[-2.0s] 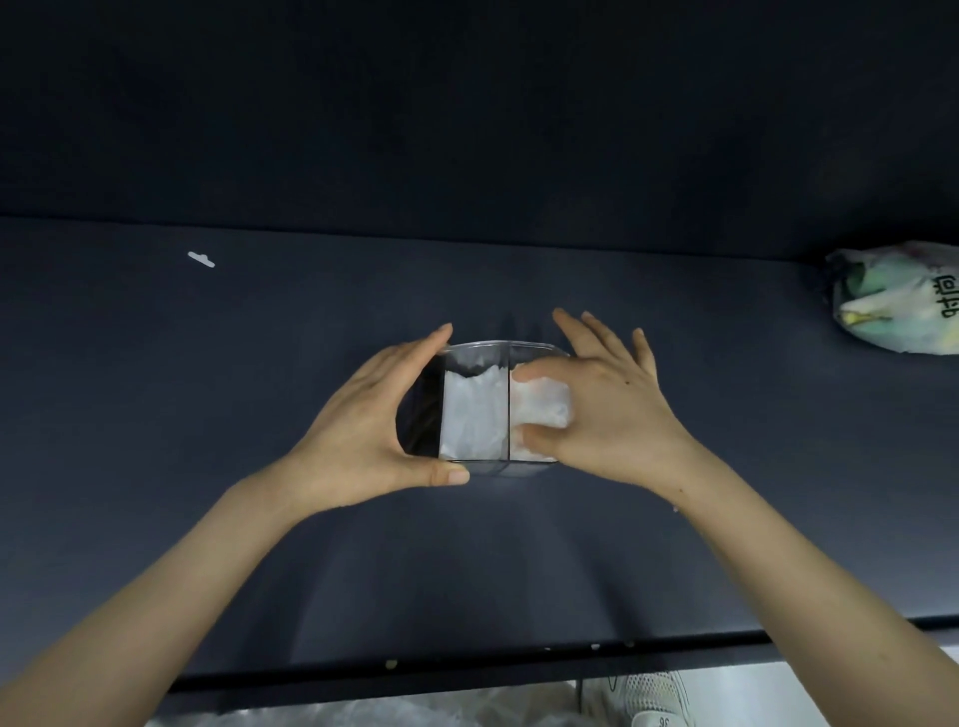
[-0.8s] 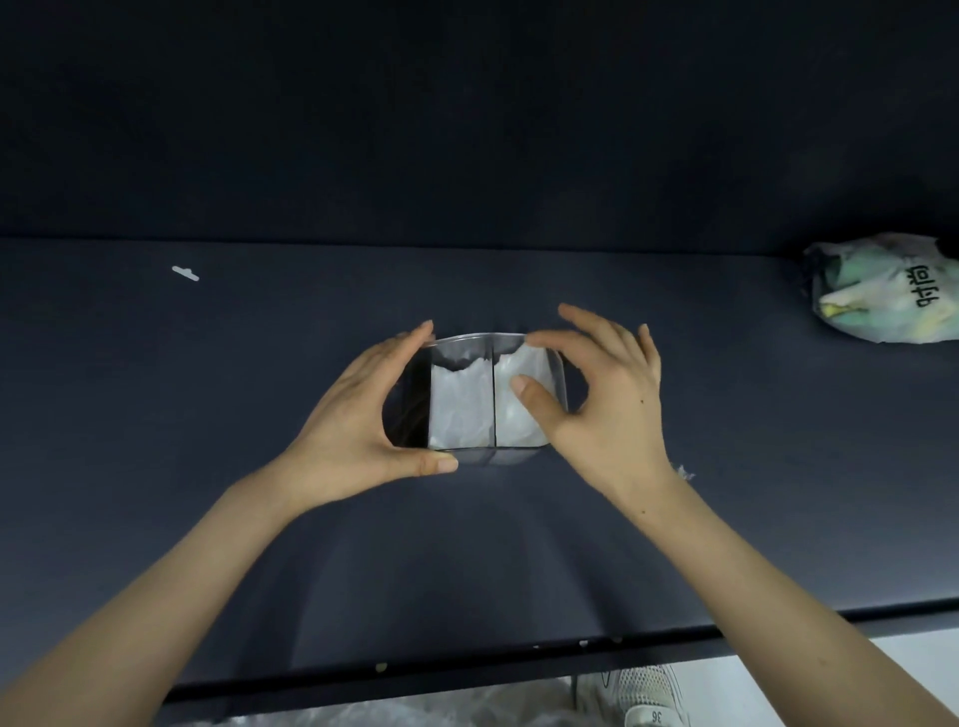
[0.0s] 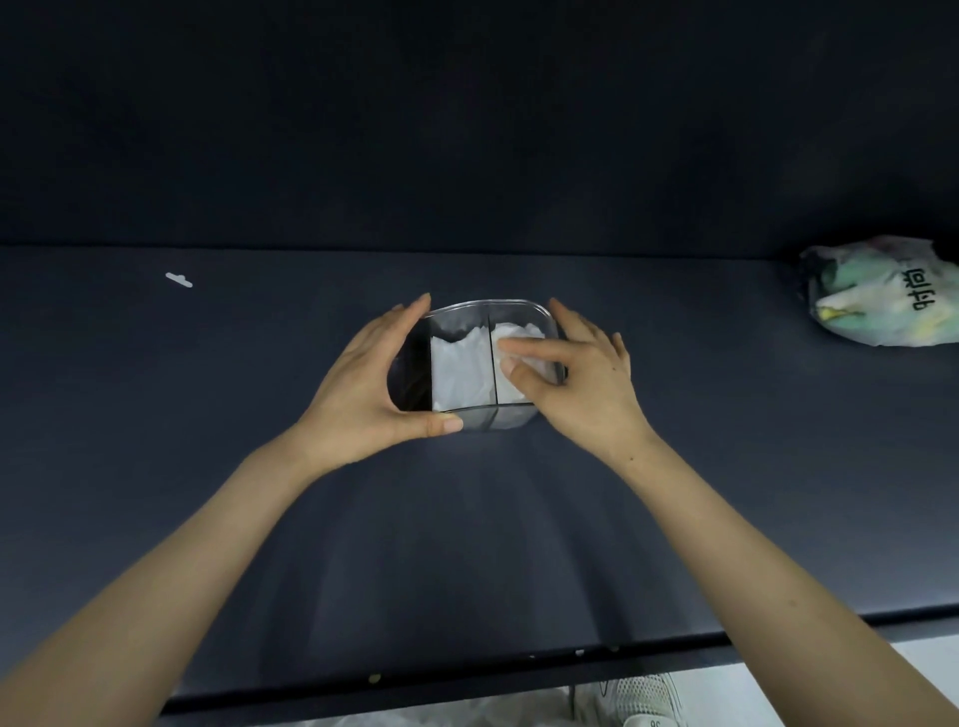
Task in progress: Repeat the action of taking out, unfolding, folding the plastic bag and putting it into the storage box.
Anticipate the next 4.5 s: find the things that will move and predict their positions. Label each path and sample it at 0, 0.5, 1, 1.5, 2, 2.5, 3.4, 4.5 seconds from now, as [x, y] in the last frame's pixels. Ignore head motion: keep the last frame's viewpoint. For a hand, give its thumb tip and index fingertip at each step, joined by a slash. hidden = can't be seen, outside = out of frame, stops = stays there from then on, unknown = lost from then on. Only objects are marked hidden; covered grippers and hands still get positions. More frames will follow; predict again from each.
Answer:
clear plastic storage box: [477, 364] [476, 314] stops
translucent plastic bag: hidden hidden hidden outside [390, 726] [357, 531] [273, 553] [239, 622]
left hand: [462, 426]/[430, 290] [465, 374]/[420, 250] [307, 543]/[293, 479] [307, 541]/[293, 474] [291, 539]/[339, 539] [280, 546]/[250, 463] [378, 482]/[366, 434] [281, 489]/[285, 449]
right hand: [503, 358]/[493, 337] [534, 454]/[532, 434] outside outside [372, 490]/[377, 513] [446, 387]/[436, 416] [382, 457]/[381, 407] [332, 487]/[296, 489]

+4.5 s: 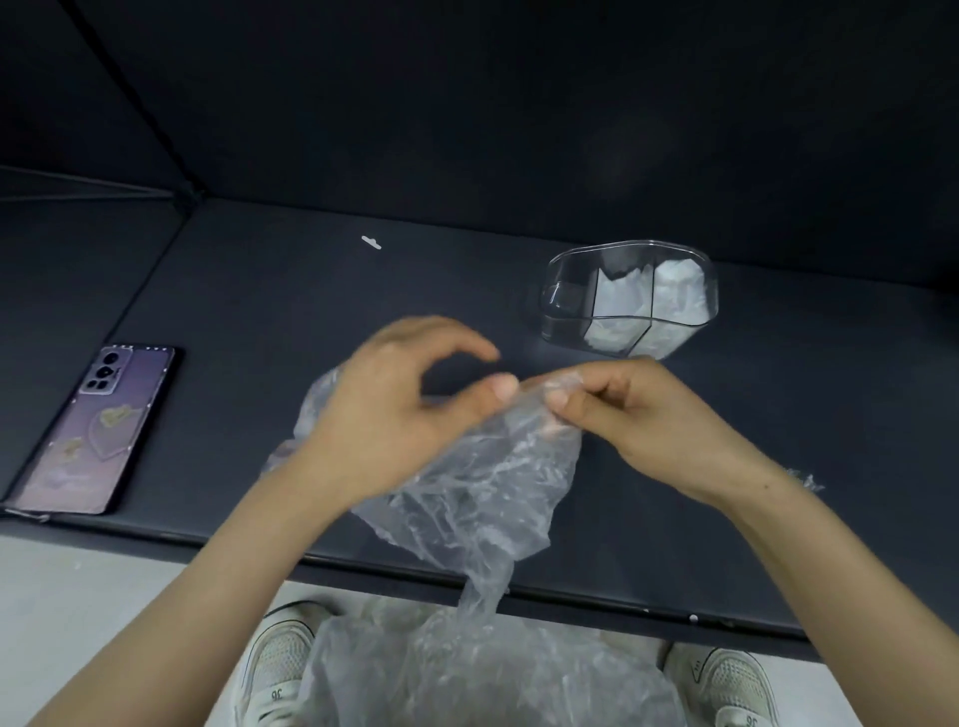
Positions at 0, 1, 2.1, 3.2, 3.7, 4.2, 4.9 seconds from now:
translucent plastic bag: [465, 480] [442, 403] [369, 392] [424, 381] [459, 398] [435, 399] [422, 390]
left hand: [520, 380]/[501, 362] [377, 281]/[399, 297] [235, 277]/[241, 291] [332, 403]/[336, 409] [323, 428]/[327, 420] [327, 420]/[331, 424] [317, 444]/[321, 455]
right hand: [543, 393]/[507, 394] [498, 416]/[510, 422] [580, 408]/[598, 436] [486, 451]/[502, 468] [567, 479]/[567, 450] [424, 361]/[422, 339] [390, 403]/[394, 357]

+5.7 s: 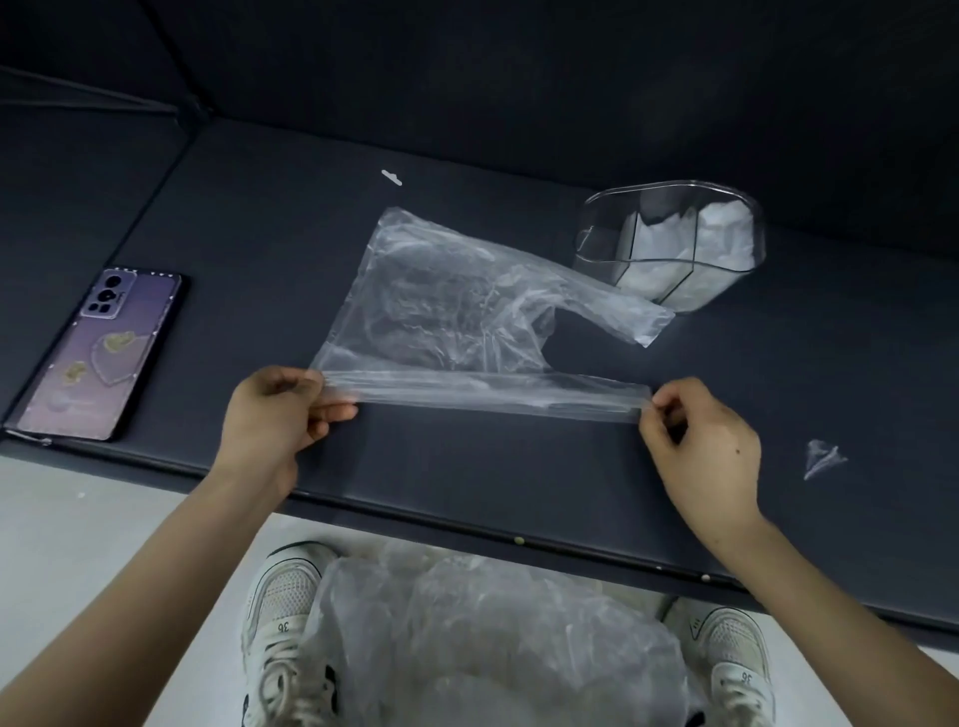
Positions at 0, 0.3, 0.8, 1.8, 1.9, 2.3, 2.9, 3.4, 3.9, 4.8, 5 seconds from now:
translucent plastic bag: [457, 322] [462, 346] [444, 361] [444, 363] [443, 368] [475, 377] [508, 391] [522, 381] [525, 376] [535, 375] [546, 382]
left hand: [314, 373]/[319, 379] [312, 360]/[280, 338] [425, 450]/[406, 393] [423, 398]/[411, 348] [419, 404]/[406, 355] [446, 416]/[444, 360] [432, 364]/[415, 378] [413, 332]/[403, 356] [490, 377]/[471, 314] [504, 391]/[482, 319] [503, 392]/[483, 320]
right hand: [657, 408]/[662, 413] [662, 439]/[640, 389] [504, 442]/[517, 395] [439, 409]/[455, 357] [472, 415]/[485, 369] [487, 479]/[498, 460] [549, 370]/[545, 388] [548, 344]/[551, 354] [541, 337]/[546, 341] [539, 404]/[553, 356] [589, 416]/[603, 359]

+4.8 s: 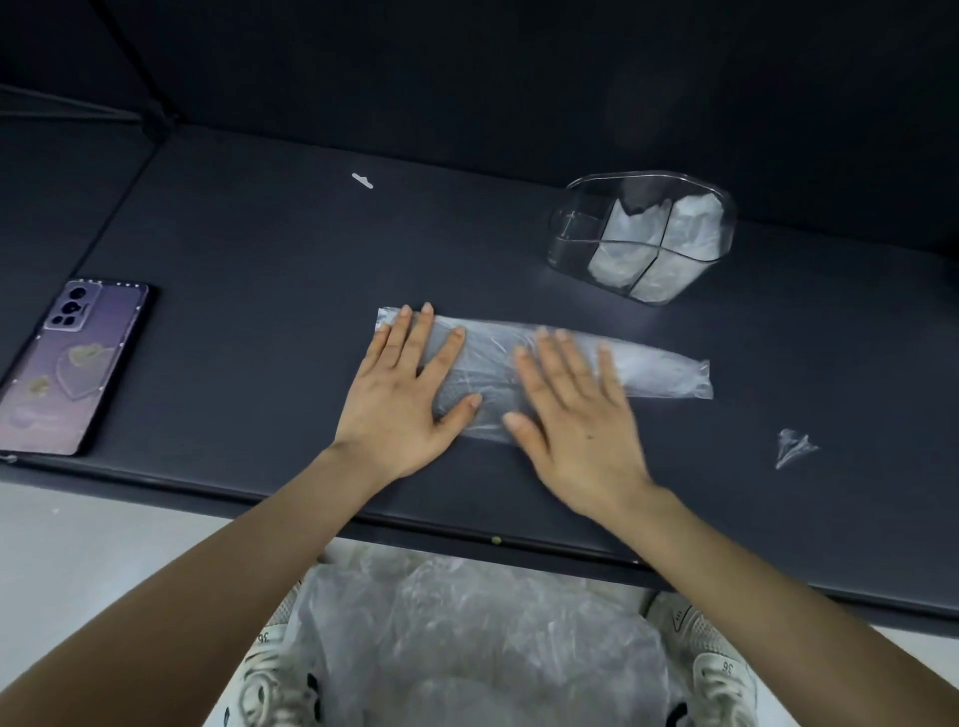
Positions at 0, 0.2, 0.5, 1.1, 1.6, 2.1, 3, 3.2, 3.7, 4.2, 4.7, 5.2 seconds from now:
translucent plastic bag: [509, 375] [521, 381] [521, 377] [522, 399] [533, 396] [537, 399] [542, 416] [542, 396] [504, 360] [479, 405] [478, 408] [495, 418]
left hand: [478, 392]/[455, 320] [476, 392]/[456, 321] [474, 390]/[450, 311] [419, 369]/[418, 378] [463, 377]/[459, 344] [500, 401]/[485, 344] [558, 469]/[552, 414] [549, 405]/[542, 417] [537, 409]/[525, 395] [444, 339]/[427, 306] [486, 416]/[486, 376] [482, 400]/[473, 362]
right hand: [513, 403]/[528, 355] [563, 413]/[578, 356] [542, 428]/[547, 423] [567, 390]/[564, 406] [570, 372]/[562, 386] [513, 403]/[510, 365] [580, 413]/[602, 435] [598, 362]/[585, 376] [542, 383]/[543, 401] [512, 397]/[526, 413] [524, 390]/[531, 399] [518, 421]/[520, 380]

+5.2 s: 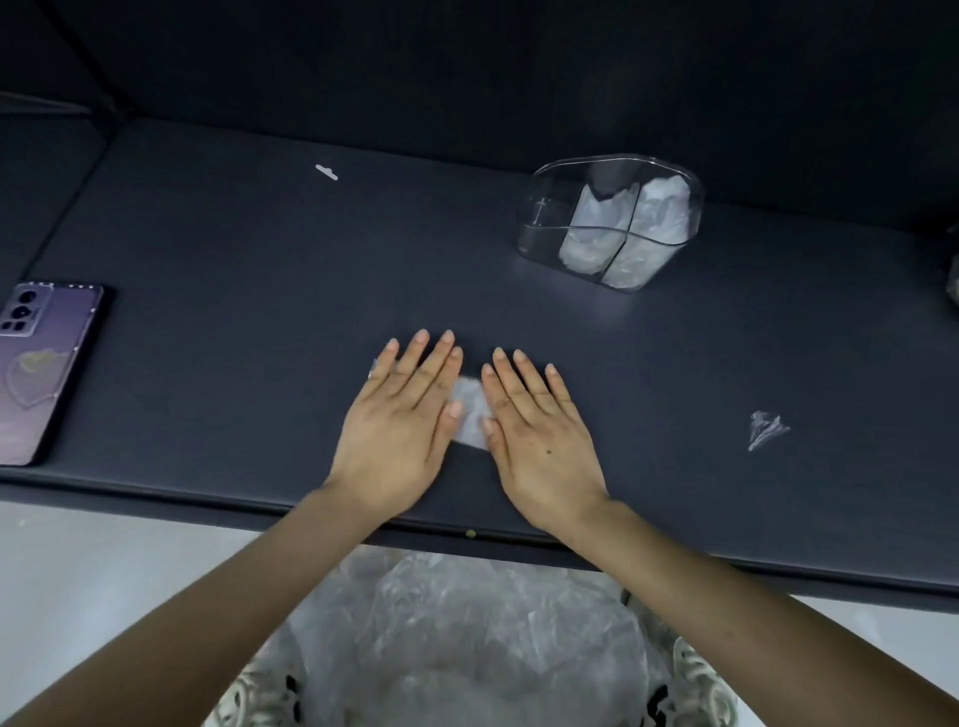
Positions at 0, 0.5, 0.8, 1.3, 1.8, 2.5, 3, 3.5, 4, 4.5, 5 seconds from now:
clear plastic storage box: [610, 222] [610, 222] [610, 222] [610, 222] [610, 222] [610, 222] [613, 220] [583, 292] [565, 318] [562, 327] [565, 335]
translucent plastic bag: [468, 411] [473, 413] [472, 409] [471, 396] [477, 390] [533, 330] [648, 200] [590, 286] [557, 333] [563, 339] [561, 346]
left hand: [453, 393]/[445, 355] [449, 401]/[448, 355] [454, 397]/[441, 346] [478, 390]/[474, 388] [452, 341]/[479, 352] [527, 331]/[518, 311] [573, 256]/[555, 136] [553, 350]/[512, 205] [535, 388]/[508, 243] [532, 394]/[504, 245] [534, 399]/[509, 251]
right hand: [490, 413]/[493, 371] [557, 416]/[570, 387] [531, 416]/[537, 426] [529, 334]/[541, 318] [507, 357]/[498, 346] [555, 315]/[547, 313] [671, 179]/[674, 177] [599, 254]/[605, 233] [575, 316]/[582, 302] [541, 350]/[554, 328] [523, 360]/[532, 315]

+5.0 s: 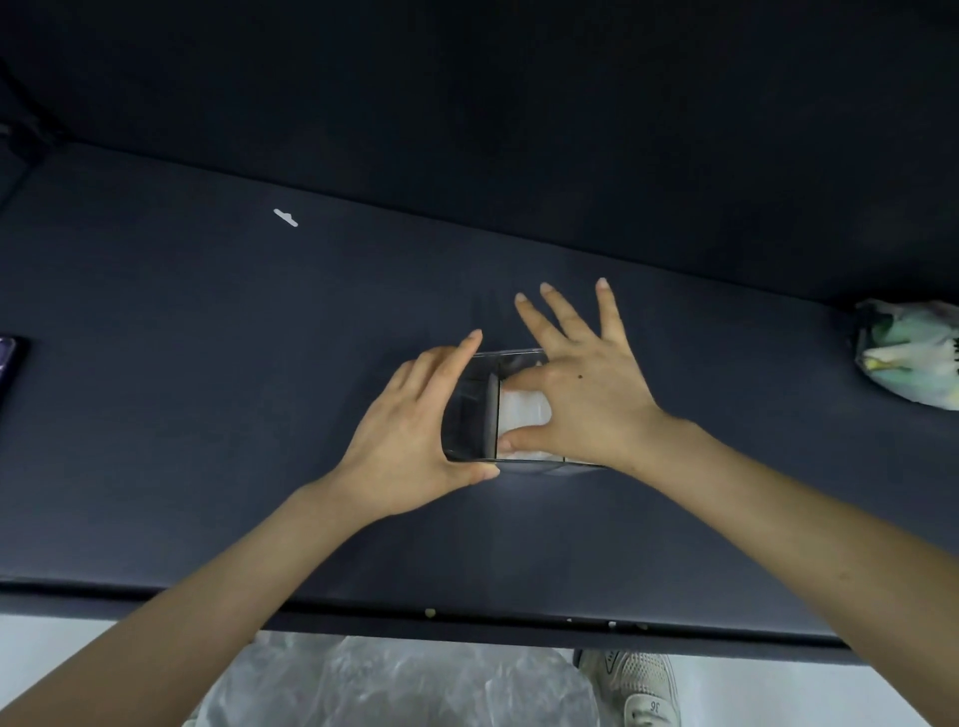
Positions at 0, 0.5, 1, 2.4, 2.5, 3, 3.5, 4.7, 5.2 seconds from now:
clear plastic storage box: [530, 411] [533, 407] [545, 358] [549, 375] [549, 375] [551, 316] stops
translucent plastic bag: [524, 414] [520, 413] [535, 361] [543, 375] [543, 375] [548, 318] stops
translucent plastic bag: hidden hidden hidden [515, 652] [493, 653] [428, 524] [418, 544] [418, 523] [374, 473]
left hand: [499, 471]/[479, 328] [501, 465]/[482, 328] [506, 411]/[478, 286] [544, 569]/[501, 510] [495, 506]/[479, 507] [365, 361]/[322, 434] [375, 348]/[431, 395] [460, 347]/[434, 376] [317, 305]/[294, 364]
right hand: [489, 433]/[497, 381] [510, 421]/[527, 390] [581, 415]/[588, 379] [501, 463]/[551, 503] [481, 474]/[550, 505] [577, 375]/[573, 344] [440, 403]/[437, 385] [488, 364]/[460, 367] [494, 457]/[490, 462]

